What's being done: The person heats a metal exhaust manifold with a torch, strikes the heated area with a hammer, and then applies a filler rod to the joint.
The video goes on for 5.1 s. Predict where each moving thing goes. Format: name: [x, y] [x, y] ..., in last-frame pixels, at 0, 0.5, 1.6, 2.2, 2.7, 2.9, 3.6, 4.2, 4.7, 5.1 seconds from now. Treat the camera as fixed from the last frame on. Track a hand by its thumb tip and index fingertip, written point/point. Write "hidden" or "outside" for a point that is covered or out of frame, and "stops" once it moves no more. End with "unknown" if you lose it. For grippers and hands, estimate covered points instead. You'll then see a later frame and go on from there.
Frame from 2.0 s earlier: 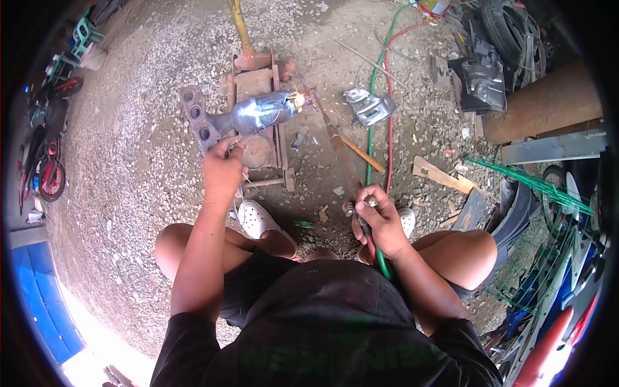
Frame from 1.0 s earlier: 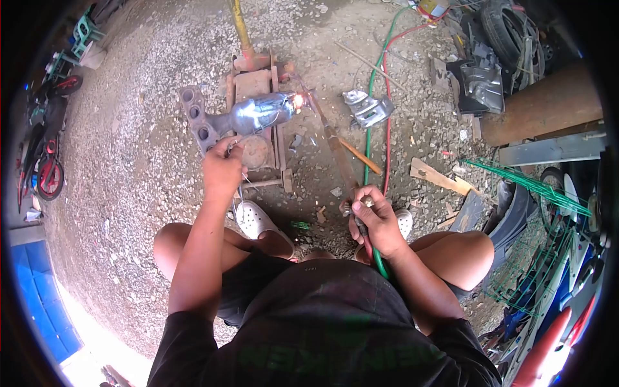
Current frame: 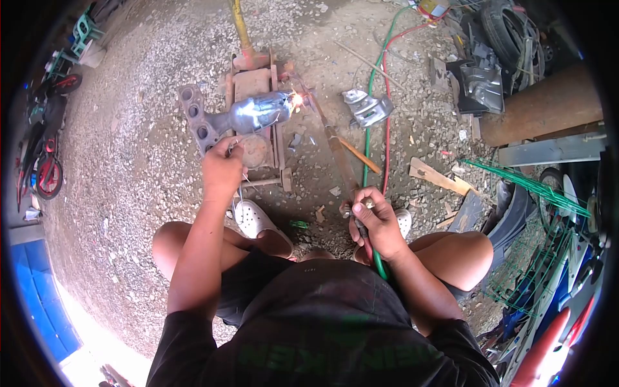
gas welding torch with red and green hoses: [339, 158] [339, 158] [340, 158] [340, 158] [340, 159] [340, 158] [355, 145] [352, 104] [331, 105] [324, 109]
thin bent filler wire: [243, 175] [244, 176] hidden [246, 175] [246, 174] [247, 175] [242, 190] [247, 222] [244, 216] [242, 215]

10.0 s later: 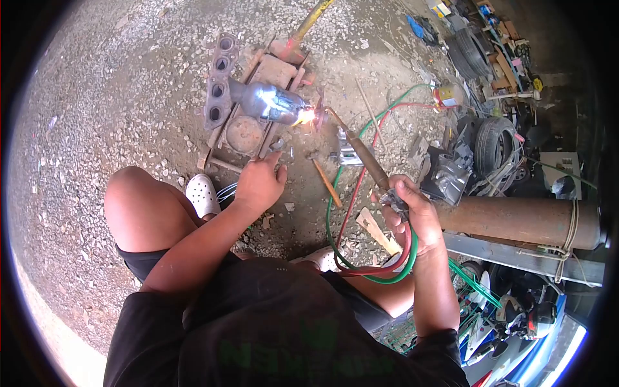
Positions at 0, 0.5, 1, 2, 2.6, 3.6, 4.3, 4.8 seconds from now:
gas welding torch with red and green hoses: [369, 162] [369, 162] [370, 164] [339, 188] [330, 188] [186, 130] [197, 113] [200, 111]
wooden-handled hammer: [325, 180] [325, 180] [325, 180] [325, 180] [325, 180] [320, 174] [314, 142] [309, 143]
thin bent filler wire: [227, 192] [227, 191] [228, 192] [255, 239] [288, 234] hidden hidden hidden
left hand: [282, 168]/[278, 152] [282, 168]/[277, 152] [283, 168]/[278, 152] [316, 194]/[301, 176] [337, 194]/[324, 185] [202, 138]/[194, 129] [210, 116]/[203, 114] [215, 115]/[209, 111]
right hand: [401, 180]/[393, 181] [401, 180]/[393, 182] [400, 183]/[393, 184] [333, 234]/[334, 227] [320, 238]/[324, 232] [327, 193]/[334, 185] [312, 158]/[316, 159] [305, 160]/[309, 162]

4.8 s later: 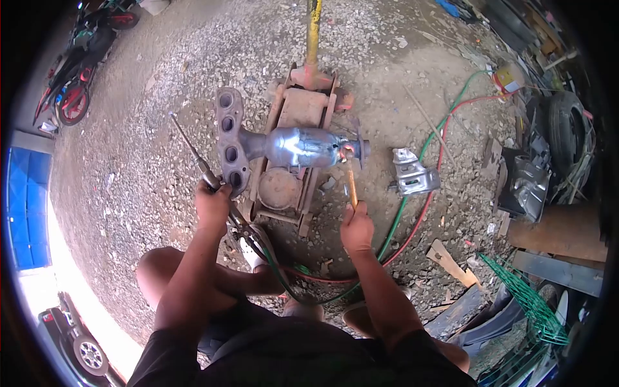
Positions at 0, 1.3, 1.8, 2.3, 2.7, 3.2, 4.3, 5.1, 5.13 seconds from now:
gas welding torch with red and green hoses: [214, 183] [216, 184] [209, 172] [205, 172] [211, 170] [225, 173] [199, 165] [208, 173] [209, 172]
metal exhaust manifold: [283, 147] [284, 147] [284, 139] [275, 125] [271, 122] [273, 121] [283, 133] [279, 129] [280, 128]
wooden-handled hammer: [352, 186] [352, 194] [376, 204] [370, 203] [368, 194] [356, 215] [356, 215] [367, 187] [369, 177]
left hand: [229, 184]/[224, 180] [230, 183]/[226, 179] [222, 170]/[217, 168] [217, 170]/[215, 169] [224, 166]/[222, 167] [242, 170]/[239, 171] [214, 162]/[208, 163] [224, 172]/[217, 173] [224, 171]/[218, 173]
right hand: [349, 208]/[355, 208] [350, 210]/[356, 211] [376, 217]/[381, 217] [377, 219]/[382, 215] [376, 212]/[382, 209] [242, 171]/[256, 173] [215, 165]/[220, 169] [372, 208]/[376, 205] [373, 198]/[374, 197]

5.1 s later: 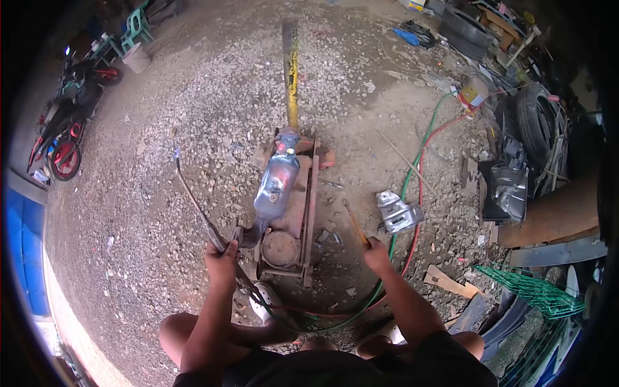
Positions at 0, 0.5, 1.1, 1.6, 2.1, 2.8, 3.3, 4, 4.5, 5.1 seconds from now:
gas welding torch with red and green hoses: [220, 243] [217, 242] [210, 230] [221, 174] [233, 156] [225, 160] [212, 202] [221, 189] [210, 192] [205, 215]
metal exhaust manifold: [274, 195] [271, 196] [283, 218] [284, 205] [286, 204] [285, 203] [285, 222] [286, 223] [281, 218] [277, 218]
wooden-handled hammer: [358, 227] [319, 148] [379, 240] [383, 220] [381, 227] [372, 224] [374, 252] [373, 263] [366, 269] [359, 274]
left hand: [233, 241]/[227, 243] [231, 241]/[225, 245] [226, 232]/[219, 228] [233, 173]/[227, 168] [244, 153]/[239, 149] [238, 155]/[237, 154] [229, 208]/[225, 203] [236, 193]/[231, 184] [222, 192]/[216, 185] [207, 202]/[208, 202]
right hand: [364, 243]/[365, 242] [336, 154]/[333, 166] [384, 241]/[381, 247] [378, 226]/[376, 235] [378, 242]/[374, 249] [374, 251]/[374, 253] [376, 270]/[373, 268] [370, 273]/[370, 269] [359, 282]/[361, 278] [354, 294]/[360, 288]

